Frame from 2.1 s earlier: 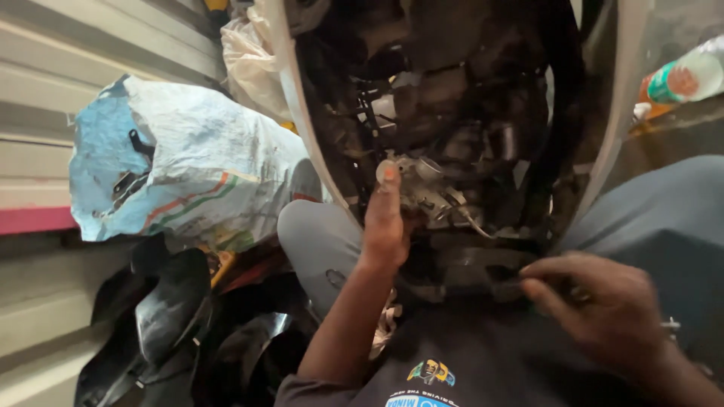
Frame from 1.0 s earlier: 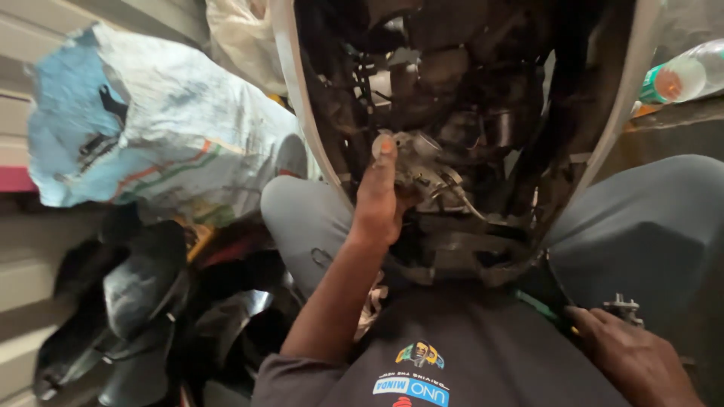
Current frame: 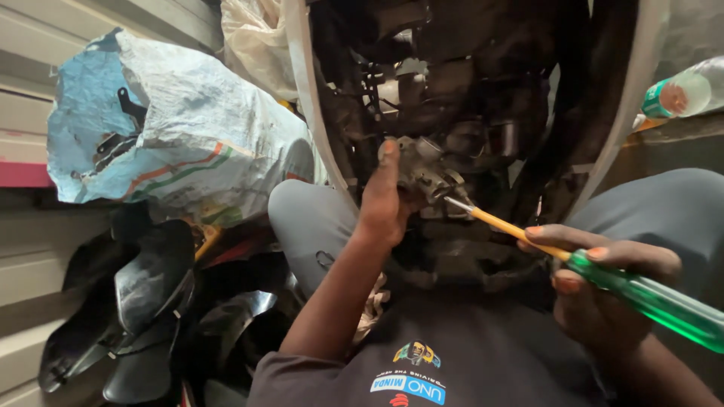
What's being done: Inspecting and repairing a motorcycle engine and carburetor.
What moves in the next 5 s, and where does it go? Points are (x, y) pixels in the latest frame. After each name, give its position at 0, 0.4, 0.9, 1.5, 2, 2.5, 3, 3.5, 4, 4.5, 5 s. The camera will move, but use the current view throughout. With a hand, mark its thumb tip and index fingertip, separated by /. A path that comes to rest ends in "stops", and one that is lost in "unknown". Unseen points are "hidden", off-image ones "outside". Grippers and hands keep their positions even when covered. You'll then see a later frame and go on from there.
silver carburetor: (422, 170) (418, 169) (413, 172) (413, 201) (406, 201) (400, 194) (400, 215) (404, 226) (391, 191) (396, 197) (398, 209)
green-handled screwdriver with yellow shaft: (583, 263) (541, 253) (645, 244) (548, 286) (502, 261) (477, 283) (527, 159) (466, 215) (550, 233) (524, 223) (517, 228)
left hand: (387, 147)/(420, 147) (390, 150)/(419, 149) (388, 171)/(409, 149) (378, 196)/(424, 159) (367, 189)/(417, 159) (360, 186)/(405, 161) (352, 183)/(417, 174) (361, 191)/(426, 179) (349, 158)/(397, 136) (354, 164)/(402, 141) (352, 176)/(397, 146)
right hand: (565, 274)/(596, 249) (519, 259)/(544, 234) (679, 280)/(667, 260) (567, 316)/(556, 277) (478, 272)/(497, 235) (448, 288)/(470, 267) (551, 181)/(546, 145) (464, 228)/(473, 226) (584, 247)/(572, 222) (540, 231)/(529, 209) (546, 250)/(550, 249)

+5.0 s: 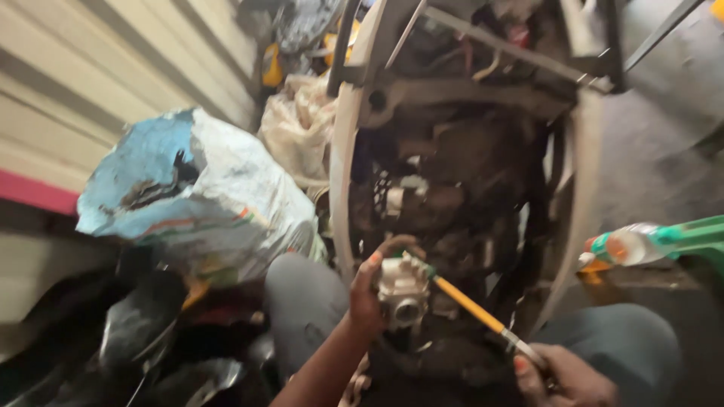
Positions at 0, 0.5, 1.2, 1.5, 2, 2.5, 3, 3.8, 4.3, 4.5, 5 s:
silver carburetor: (404, 289) (403, 288) (401, 251) (404, 265) (405, 267) (404, 261) (412, 274) (412, 270) (408, 261) (411, 264) (409, 255)
green-handled screwdriver with yellow shaft: (498, 329) (469, 325) (540, 280) (535, 304) (518, 371) (474, 350) (502, 337) (485, 344) (479, 349) (498, 332) (536, 377)
left hand: (372, 254)/(410, 238) (376, 251)/(413, 240) (371, 225)/(400, 226) (377, 228)/(410, 233) (376, 229)/(414, 235) (374, 226)/(415, 230) (385, 233)/(422, 241) (384, 232)/(420, 238) (381, 226)/(416, 230) (386, 227)/(420, 232) (380, 226)/(407, 226)
right hand: (523, 353)/(525, 354) (491, 351)/(487, 354) (535, 311)/(536, 312) unknown

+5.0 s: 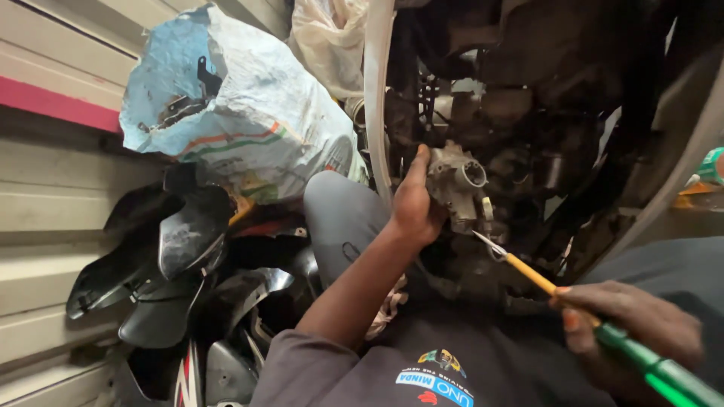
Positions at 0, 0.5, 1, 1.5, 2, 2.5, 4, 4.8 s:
silver carburetor: (456, 183) (457, 181) (456, 180) (456, 180) (457, 203) (469, 181) (470, 180) (466, 188)
green-handled screwdriver with yellow shaft: (600, 329) (589, 322) (583, 302) (589, 319) (639, 361) (537, 325) (567, 286) (569, 290)
left hand: (423, 150)/(455, 151) (421, 150)/(453, 149) (420, 149)/(454, 148) (417, 150)/(452, 150) (421, 158)/(470, 162) (437, 136)/(477, 139) (438, 136)/(481, 142) (435, 146)/(474, 150)
right hand: (569, 303)/(568, 291) (552, 292)/(554, 276) (553, 280)/(553, 264) (559, 302)/(552, 289) (610, 348)/(615, 325) (513, 292)/(518, 269) (530, 257)/(534, 236) (534, 273)/(538, 256)

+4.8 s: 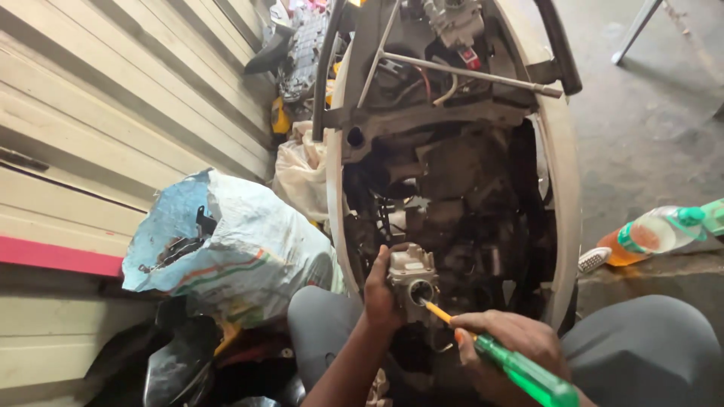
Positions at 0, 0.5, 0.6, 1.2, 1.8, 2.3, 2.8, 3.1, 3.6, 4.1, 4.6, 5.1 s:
green-handled screwdriver with yellow shaft: (486, 345) (468, 361) (470, 356) (474, 366) (565, 378) (536, 391) (533, 345) (558, 368) (484, 380) (472, 369) (491, 347) (476, 362)
right hand: (460, 336)/(457, 321) (448, 350)/(442, 335) (451, 347)/(444, 331) (455, 357)/(448, 340) (515, 368)/(507, 350) (499, 367)/(499, 354) (507, 339)/(500, 351) (535, 353)/(537, 347) (461, 355)/(465, 339) (449, 347)/(447, 329) (459, 332)/(455, 318) (450, 343)/(448, 328)

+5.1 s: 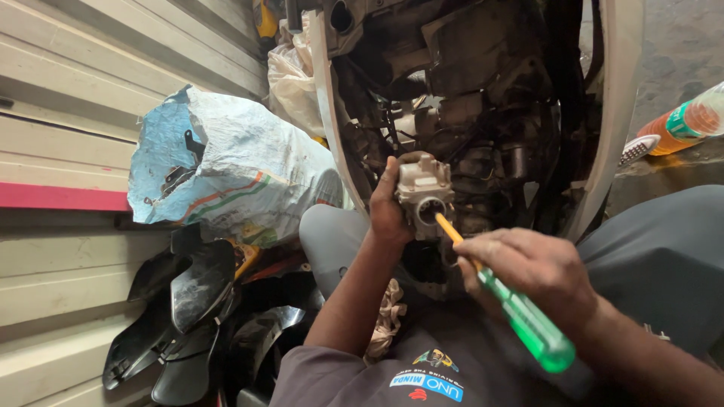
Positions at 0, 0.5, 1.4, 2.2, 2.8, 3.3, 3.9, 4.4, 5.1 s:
silver carburetor: (425, 194) (420, 184) (482, 174) (490, 174) (492, 178) (480, 175) (486, 182) (483, 183) (468, 186)
green-handled screwdriver with yellow shaft: (493, 283) (545, 283) (526, 232) (522, 230) (524, 229) (526, 229) (524, 235) (527, 229) (512, 222)
left hand: (388, 159)/(424, 156) (383, 158)/(419, 151) (423, 174)/(438, 140) (428, 178)/(437, 142) (432, 184)/(439, 147) (420, 179)/(430, 146) (424, 186)/(435, 150) (422, 184)/(433, 152) (409, 177)/(439, 160)
right hand: (463, 263)/(461, 247) (494, 262)/(493, 249) (503, 223)/(498, 218) (504, 219)/(497, 215) (505, 221)/(499, 216) (509, 220)/(503, 221) (503, 225)/(500, 222) (507, 223)/(503, 226) (497, 227)/(517, 214)

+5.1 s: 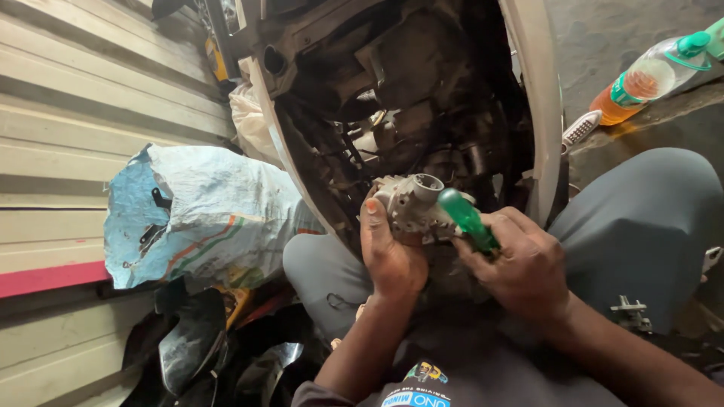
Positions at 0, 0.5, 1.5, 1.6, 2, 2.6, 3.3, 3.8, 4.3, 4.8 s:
silver carburetor: (416, 208) (416, 200) (432, 233) (431, 236) (417, 228) stops
green-handled screwdriver with yellow shaft: (475, 230) (466, 243) (605, 257) (602, 259) (602, 253) (493, 271) (499, 305) (492, 331) stops
throttle slide with needle: hidden hidden (608, 241) (615, 242) (620, 242) (504, 288) (411, 251) (401, 249) (471, 272) (580, 244)
left hand: (365, 206)/(393, 183) (374, 189)/(393, 178) (443, 196)/(426, 196) (449, 197)/(426, 198) (432, 213)/(412, 188) (505, 305)/(510, 268) (413, 259)/(412, 234) (391, 252)/(412, 229) (473, 288)/(471, 245) (469, 284)/(468, 232)
right hand: (459, 238)/(474, 222) (467, 244)/(490, 240) (626, 253)/(620, 246) (632, 252)/(624, 246) (646, 245)/(636, 245) (558, 294)/(548, 277) (557, 347)/(558, 316) (637, 313)/(622, 298) (490, 291)/(490, 258) (598, 246)/(591, 232)

